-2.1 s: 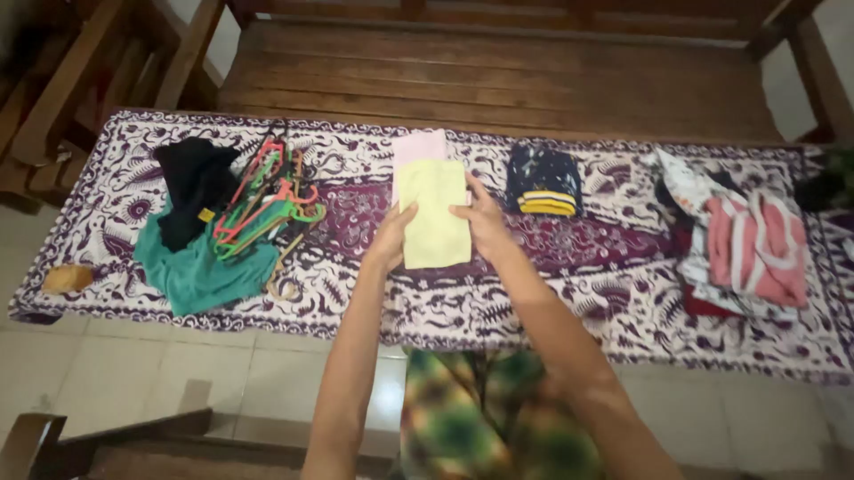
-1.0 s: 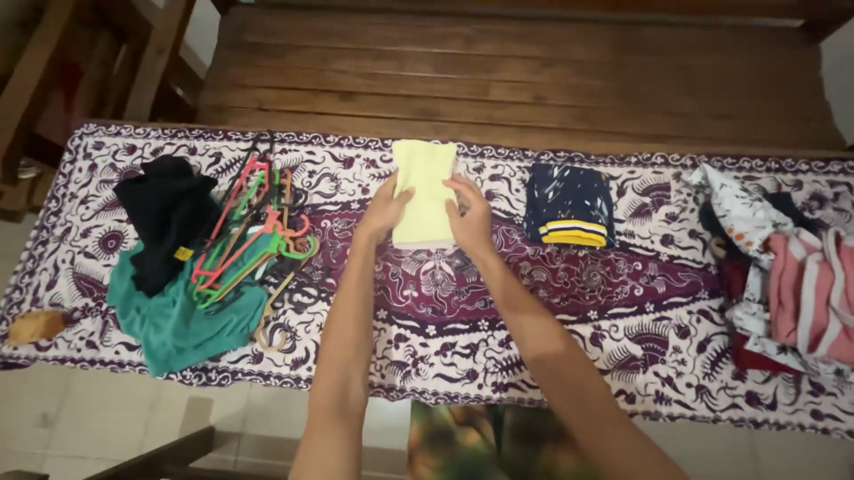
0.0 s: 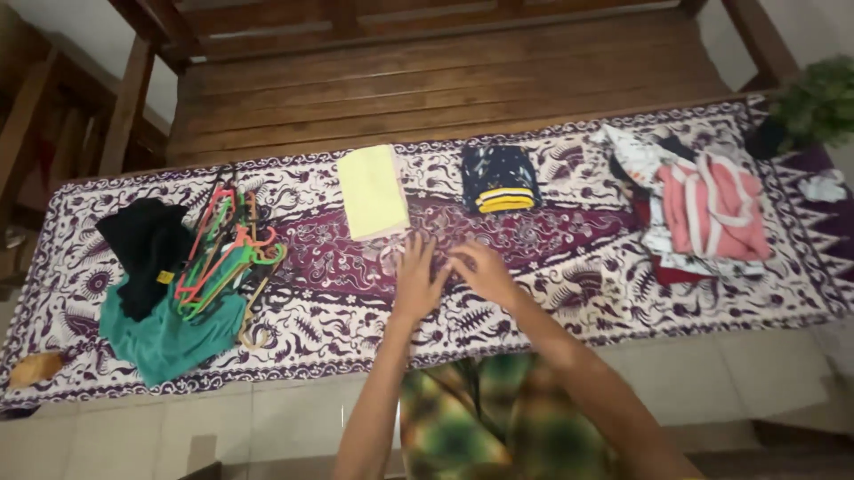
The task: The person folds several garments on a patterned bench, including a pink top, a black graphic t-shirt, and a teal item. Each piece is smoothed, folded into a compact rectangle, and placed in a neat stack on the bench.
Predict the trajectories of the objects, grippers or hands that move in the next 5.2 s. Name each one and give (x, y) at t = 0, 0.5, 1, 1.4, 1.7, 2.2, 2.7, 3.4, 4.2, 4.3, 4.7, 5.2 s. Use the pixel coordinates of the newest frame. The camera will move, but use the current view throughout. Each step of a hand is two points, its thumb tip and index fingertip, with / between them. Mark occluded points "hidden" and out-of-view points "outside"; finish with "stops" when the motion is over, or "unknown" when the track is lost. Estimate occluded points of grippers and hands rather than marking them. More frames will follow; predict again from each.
pink shorts with white trim: (711, 208) (711, 208) (711, 208) (711, 208) (706, 201) (718, 192) (713, 165) (497, 266) (510, 265) (508, 266) (493, 264) (487, 233)
left hand: (449, 266)/(432, 238) (465, 300)/(446, 274) (459, 298)/(444, 273) (460, 297)/(446, 273) (457, 296)/(443, 272) (460, 297)/(445, 273) (463, 299)/(447, 273) (452, 304)/(443, 275) (463, 305)/(466, 281) (465, 312)/(465, 284) (445, 273)/(446, 256) (422, 241)/(439, 235)
right hand: (452, 262)/(452, 251) (556, 277)/(558, 265) (557, 276)/(557, 268) (573, 269)/(574, 259) (697, 229)/(749, 213) (773, 206)/(771, 213) (784, 156)/(773, 154) (551, 273)/(556, 261) (478, 303)/(475, 290) (483, 305)/(476, 296) (545, 266)/(541, 250) (546, 276)/(547, 265)

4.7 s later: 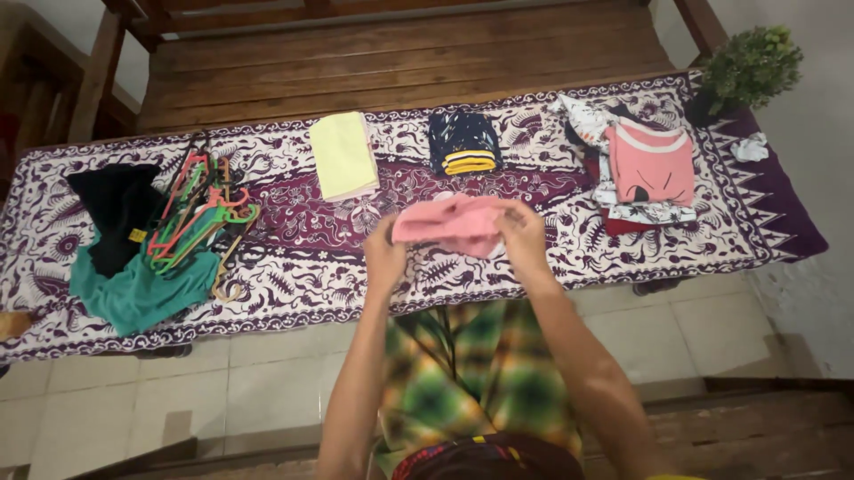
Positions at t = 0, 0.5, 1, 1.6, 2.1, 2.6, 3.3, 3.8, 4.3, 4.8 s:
pink shorts with white trim: (451, 224) (445, 194) (425, 240) (426, 237) (452, 231) (461, 202) (472, 216) (455, 245) (443, 241) (443, 246)
left hand: (403, 227)/(403, 211) (379, 195)/(397, 191) (366, 283)/(357, 276) (427, 282)/(419, 281) (395, 226)/(395, 222) (437, 240)/(410, 182) (423, 233)/(415, 200) (407, 267)/(409, 280) (402, 264)/(403, 272) (421, 286)/(397, 249)
right hand: (495, 218)/(491, 203) (496, 227)/(496, 217) (487, 236)/(492, 223) (480, 228)/(483, 218) (522, 199)/(522, 194) (558, 170)/(566, 149) (549, 209)/(550, 196) (499, 236)/(508, 214) (477, 231)/(482, 212) (478, 233)/(483, 217)

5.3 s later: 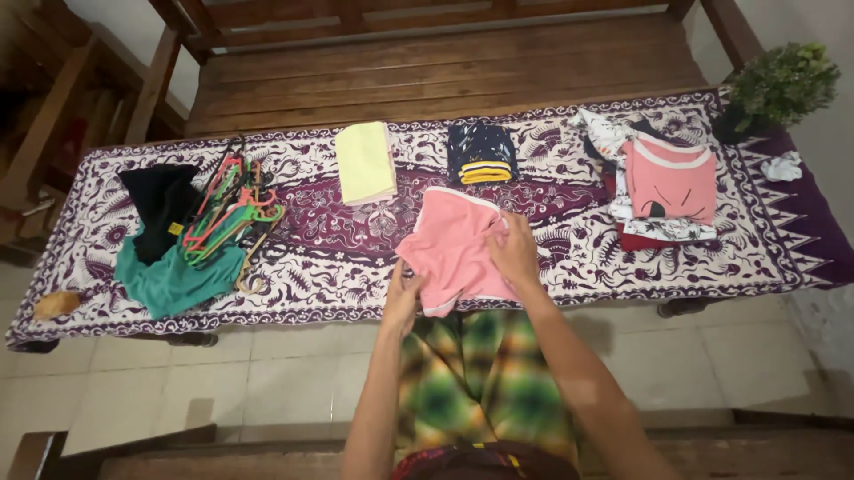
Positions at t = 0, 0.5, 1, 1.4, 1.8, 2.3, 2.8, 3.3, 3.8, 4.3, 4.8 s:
pink shorts with white trim: (458, 251) (465, 252) (462, 242) (467, 241) (466, 233) (461, 225) (461, 228) (454, 237) stops
left hand: (427, 275)/(408, 251) (400, 237)/(411, 240) (405, 228)/(395, 207) (413, 209)/(413, 209) (416, 216)/(418, 204) (409, 245)/(411, 249) (417, 270)/(412, 265) (398, 279)/(397, 277) (406, 234)/(398, 238) (393, 222)/(384, 217) (401, 232)/(390, 213)
right hand: (489, 236)/(501, 212) (485, 200)/(499, 192) (513, 216)/(519, 219) (489, 189)/(502, 181) (504, 180)/(497, 176) (510, 229)/(523, 220) (509, 264)/(513, 256) (509, 262)/(515, 251) (478, 190)/(485, 181) (486, 192)/(484, 194) (492, 193)/(493, 171)

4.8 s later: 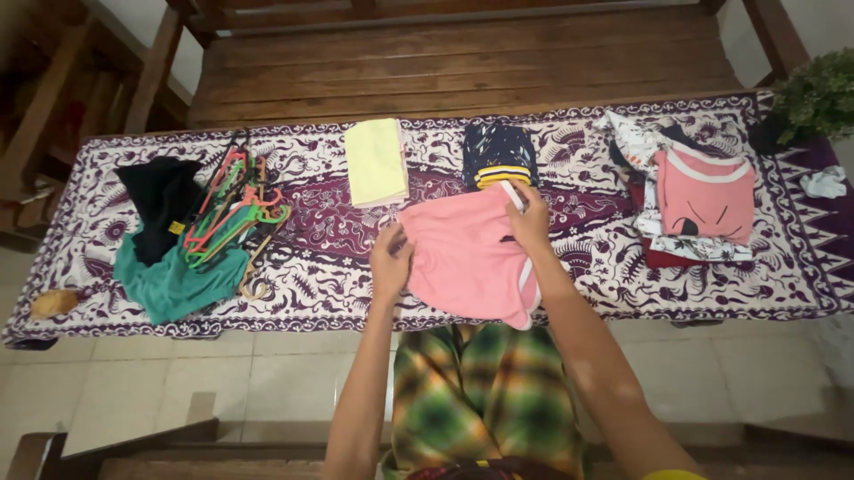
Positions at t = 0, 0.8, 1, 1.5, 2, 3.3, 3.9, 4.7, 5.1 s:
pink shorts with white trim: (468, 255) (468, 257) (470, 258) (471, 256) (470, 258) (471, 262) (473, 243) (469, 234) (469, 235)
left hand: (412, 243)/(401, 222) (421, 316)/(426, 297) (419, 319)/(431, 298) (419, 310)/(426, 292) (422, 307)/(421, 284) (418, 320)/(420, 308) (418, 260)/(402, 248) (418, 268)/(400, 241) (417, 267)/(399, 245)
right hand: (509, 204)/(512, 181) (510, 326)/(513, 305) (518, 320)/(516, 303) (541, 300)/(538, 290) (529, 315)/(537, 279) (539, 322)/(533, 304) (501, 200)/(506, 194) stops

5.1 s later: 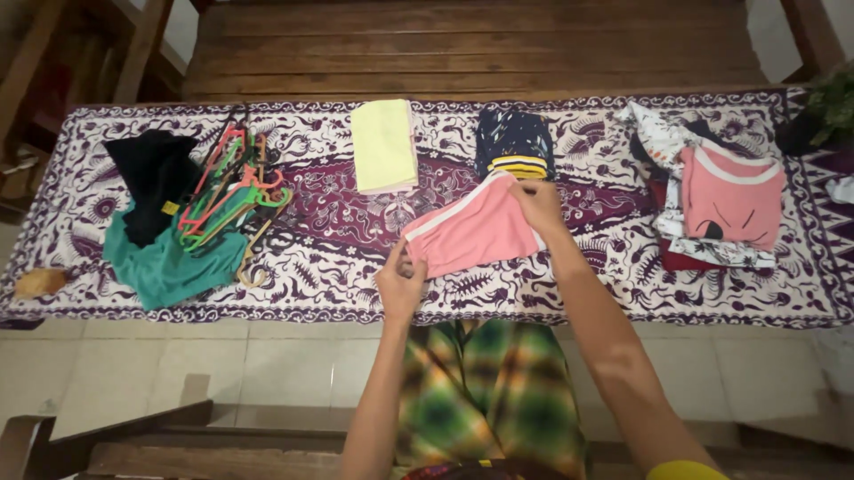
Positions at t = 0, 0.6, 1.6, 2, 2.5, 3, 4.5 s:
pink shorts with white trim: (478, 227) (478, 225) (492, 251) (493, 248) (492, 248) (483, 257) (488, 256)
left hand: (423, 258)/(405, 234) (427, 255)/(403, 229) (432, 261)/(410, 234) (429, 260)/(413, 236) (426, 259)/(411, 237) (427, 266)/(414, 260) (447, 270)/(443, 272)
right hand: (510, 187)/(512, 182) (502, 198)/(512, 171) (450, 269)/(463, 230) (438, 269)/(448, 234) (445, 243)/(440, 214) (501, 220)/(500, 214) (496, 218)/(502, 213)

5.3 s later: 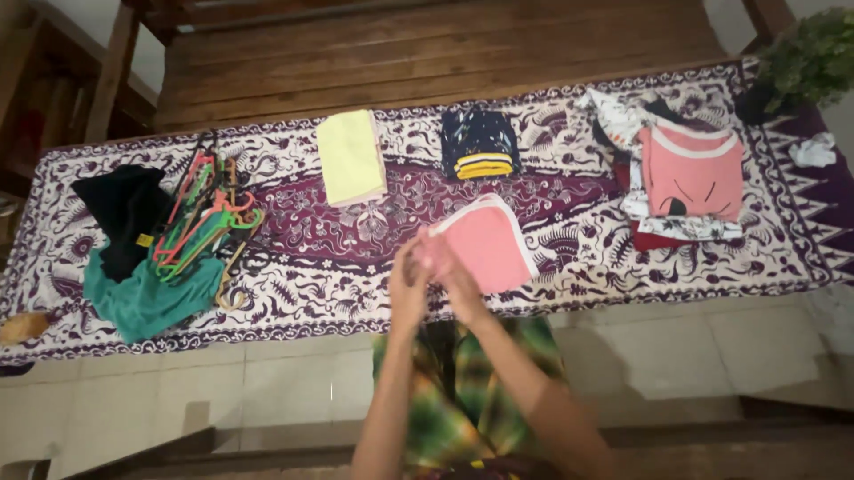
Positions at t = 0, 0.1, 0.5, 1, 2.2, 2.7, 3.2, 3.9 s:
left hand: (430, 260)/(420, 241) (455, 260)/(439, 232) (468, 247)/(466, 230) (496, 250)/(500, 222) (512, 279)/(489, 223) (512, 281)/(484, 222) (435, 245)/(414, 215) (420, 243)/(404, 223)
right hand: (444, 262)/(433, 235) (493, 241)/(469, 221) (497, 240)/(478, 231) (526, 233)/(501, 214) (487, 232)/(492, 206) (493, 229)/(494, 204) (501, 233)/(522, 212) (502, 148)/(518, 150)

